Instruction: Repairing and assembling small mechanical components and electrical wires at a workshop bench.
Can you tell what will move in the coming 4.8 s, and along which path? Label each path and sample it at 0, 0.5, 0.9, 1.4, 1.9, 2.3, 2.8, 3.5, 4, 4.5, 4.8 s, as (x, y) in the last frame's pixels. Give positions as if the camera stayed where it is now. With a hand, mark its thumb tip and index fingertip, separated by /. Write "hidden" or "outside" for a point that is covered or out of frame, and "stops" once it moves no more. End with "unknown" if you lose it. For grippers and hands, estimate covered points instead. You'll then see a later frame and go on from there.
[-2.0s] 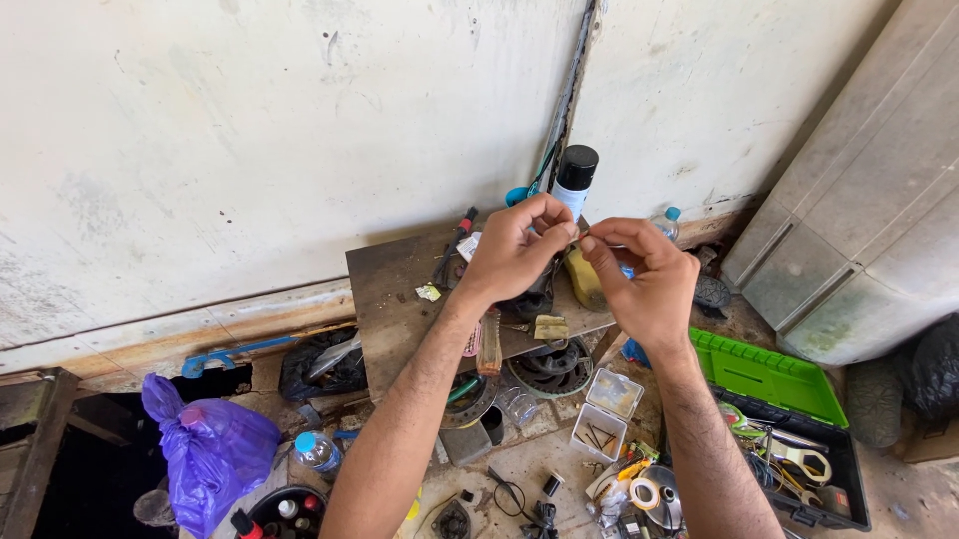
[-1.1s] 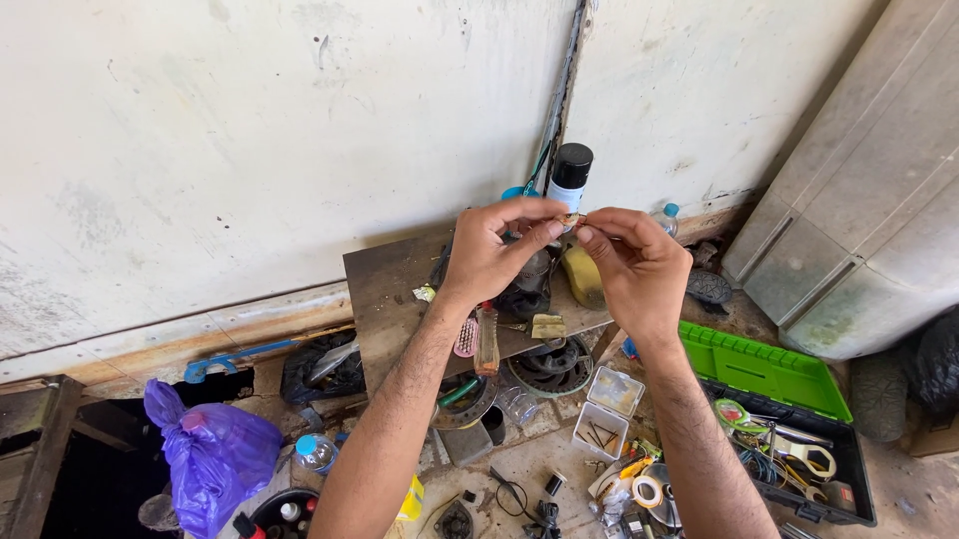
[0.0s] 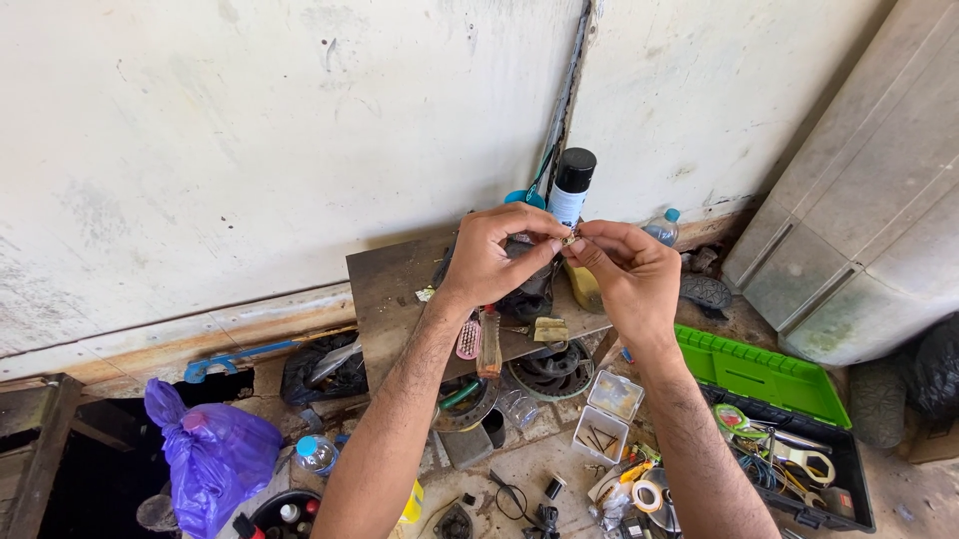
small brass metal component: (571, 238) (564, 232) (575, 235) (575, 237) (575, 230) (571, 232) (576, 225) (683, 293) (767, 451) (721, 469) (701, 455)
left hand: (557, 244)/(564, 231) (555, 236)/(558, 216) (567, 244)/(568, 229) (564, 245)/(568, 233) (567, 240)/(564, 217) (579, 256)/(571, 202) (559, 236)/(561, 219) (634, 290)/(636, 280) (758, 420)/(743, 411) (683, 454)/(680, 451) (649, 455)/(650, 455)
right hand: (580, 245)/(581, 229) (574, 247)/(576, 230) (580, 243)/(582, 227) (581, 244)/(580, 235) (582, 244)/(586, 231) (589, 239)/(594, 229) (590, 235)/(596, 218) (687, 303)/(685, 291) (766, 460)/(762, 451) (721, 472)/(728, 472) (704, 456)/(705, 452)

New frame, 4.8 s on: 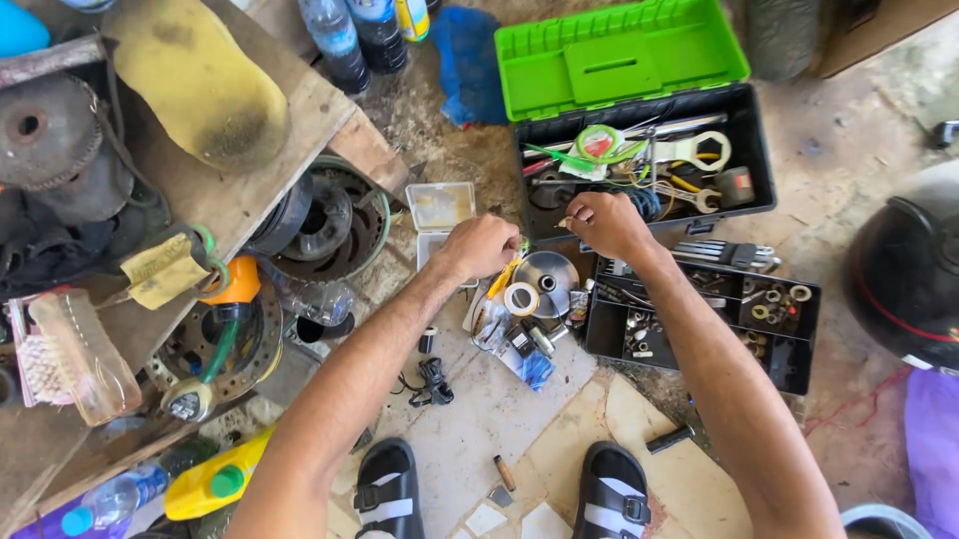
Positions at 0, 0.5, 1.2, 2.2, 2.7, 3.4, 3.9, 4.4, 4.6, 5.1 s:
small brass metal component: (566, 223) (481, 242) (392, 215) hidden hidden hidden hidden hidden hidden hidden
left hand: (509, 253)/(512, 251) (451, 251)/(455, 238) (411, 268)/(411, 269) (331, 377)/(333, 369) (147, 401)/(137, 398) outside outside outside outside (5, 345)/(0, 331)
right hand: (569, 224)/(571, 215) (484, 250)/(489, 241) (395, 224)/(404, 213) (386, 292)/(382, 284) (115, 388)/(104, 369) (12, 277)/outside outside (64, 283)/(50, 285) (47, 292)/(30, 294) (64, 290)/(56, 288)

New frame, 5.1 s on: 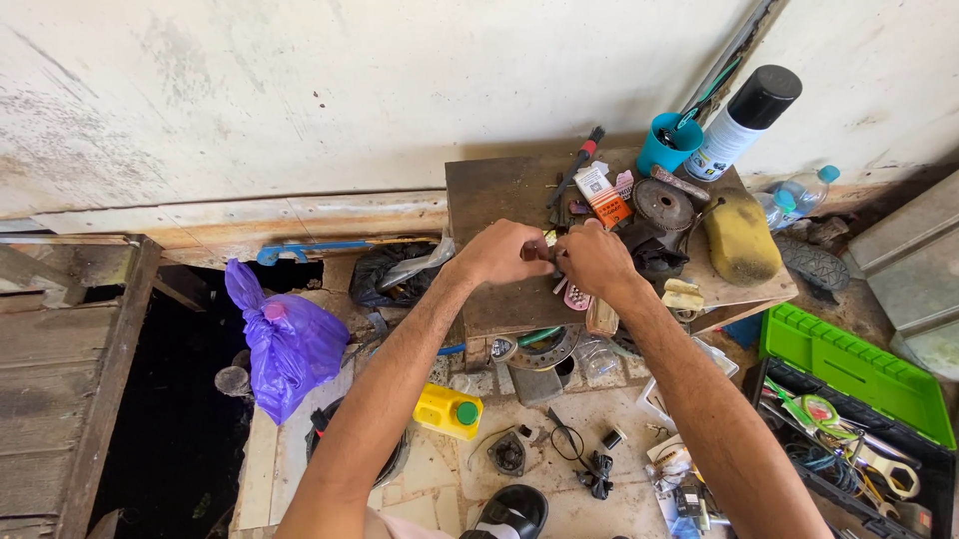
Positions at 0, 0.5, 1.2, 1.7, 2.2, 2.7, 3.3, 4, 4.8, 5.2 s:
small brass metal component: hidden hidden (626, 199) (708, 204) (728, 197) (771, 175) hidden hidden (736, 170) hidden
black cloth rag: (656, 259) (656, 259) (656, 259) (646, 262) (688, 214) (745, 203) (710, 159) (690, 169) (692, 164) (716, 164)
left hand: (550, 272)/(540, 262) (518, 261)/(523, 255) (616, 231)/(617, 206) (644, 263)/(646, 249) (685, 190)/(683, 184) (767, 237)/(764, 170) (710, 184)/(712, 139) (691, 174)/(698, 161) (699, 171)/(693, 150) (730, 178)/(727, 157)
right hand: (568, 263)/(559, 258) (557, 271)/(559, 261) (638, 200)/(629, 175) (727, 206)/(716, 195) (749, 205)/(741, 191) (781, 188)/(782, 176) (741, 183)/(741, 169) (719, 192)/(724, 176) (750, 174)/(736, 165) (754, 169)/(763, 164)

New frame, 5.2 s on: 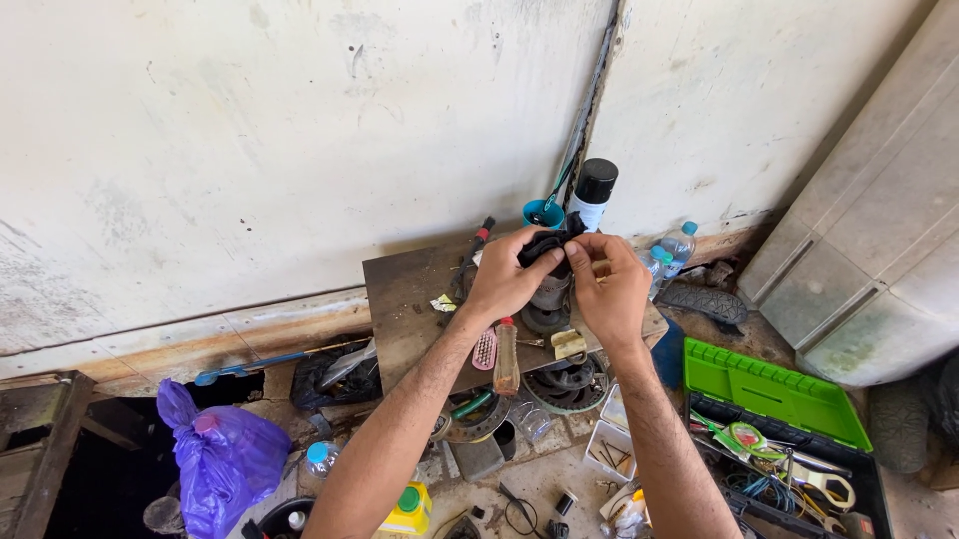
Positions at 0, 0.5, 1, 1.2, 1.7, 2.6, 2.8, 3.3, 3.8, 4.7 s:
black cloth rag: (547, 244) (549, 260) (554, 274) (558, 280) (553, 271) (569, 295) (569, 291) (549, 283) (547, 277) (538, 274)
left hand: (560, 253)/(560, 238) (561, 253)/(556, 249) (555, 270)/(554, 258) (558, 274)/(557, 260) (554, 268)/(550, 258) (572, 286)/(562, 276) (570, 278)/(561, 275) (552, 277)/(548, 271) (555, 273)/(555, 270) (548, 264)/(541, 272)
right hand: (572, 245)/(579, 240) (571, 254)/(571, 240) (570, 259)/(572, 255) (573, 253)/(576, 267) (582, 249)/(572, 263) (577, 250)/(583, 275) (592, 247)/(588, 281) (569, 271)/(566, 259) (569, 262)/(572, 267) (558, 261)/(560, 264)

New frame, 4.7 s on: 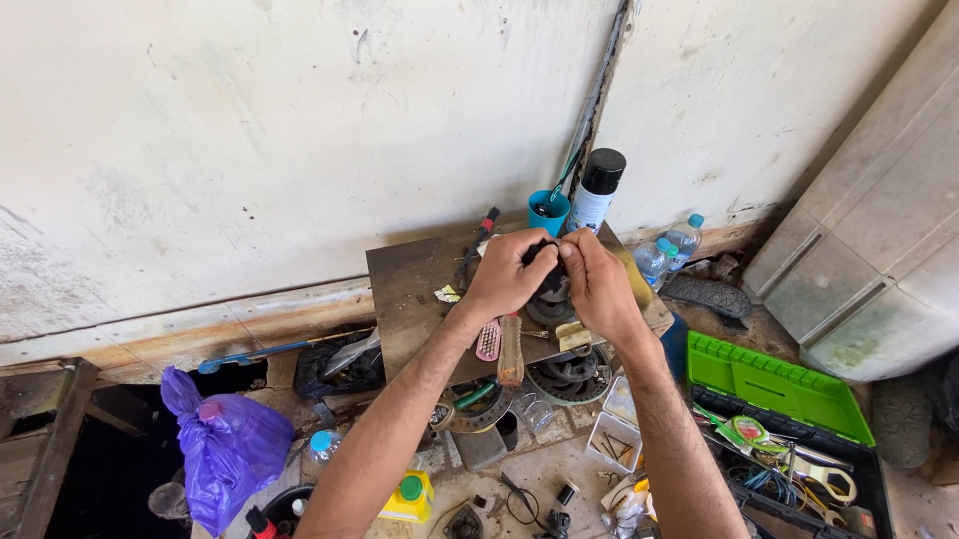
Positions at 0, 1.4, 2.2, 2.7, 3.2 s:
small brass metal component: hidden (566, 239) (565, 234) (510, 265) (469, 284)
black cloth rag: (544, 260) (554, 263) (546, 245) (456, 299) (437, 336)
left hand: (554, 251)/(547, 259) (551, 235)/(557, 255) (550, 230)/(552, 230) (468, 286)/(460, 280) (464, 295)/(458, 284)
right hand: (564, 248)/(566, 251) (576, 246)/(576, 235) (571, 239)/(571, 228) (517, 261)/(509, 265) (479, 287)/(477, 275)

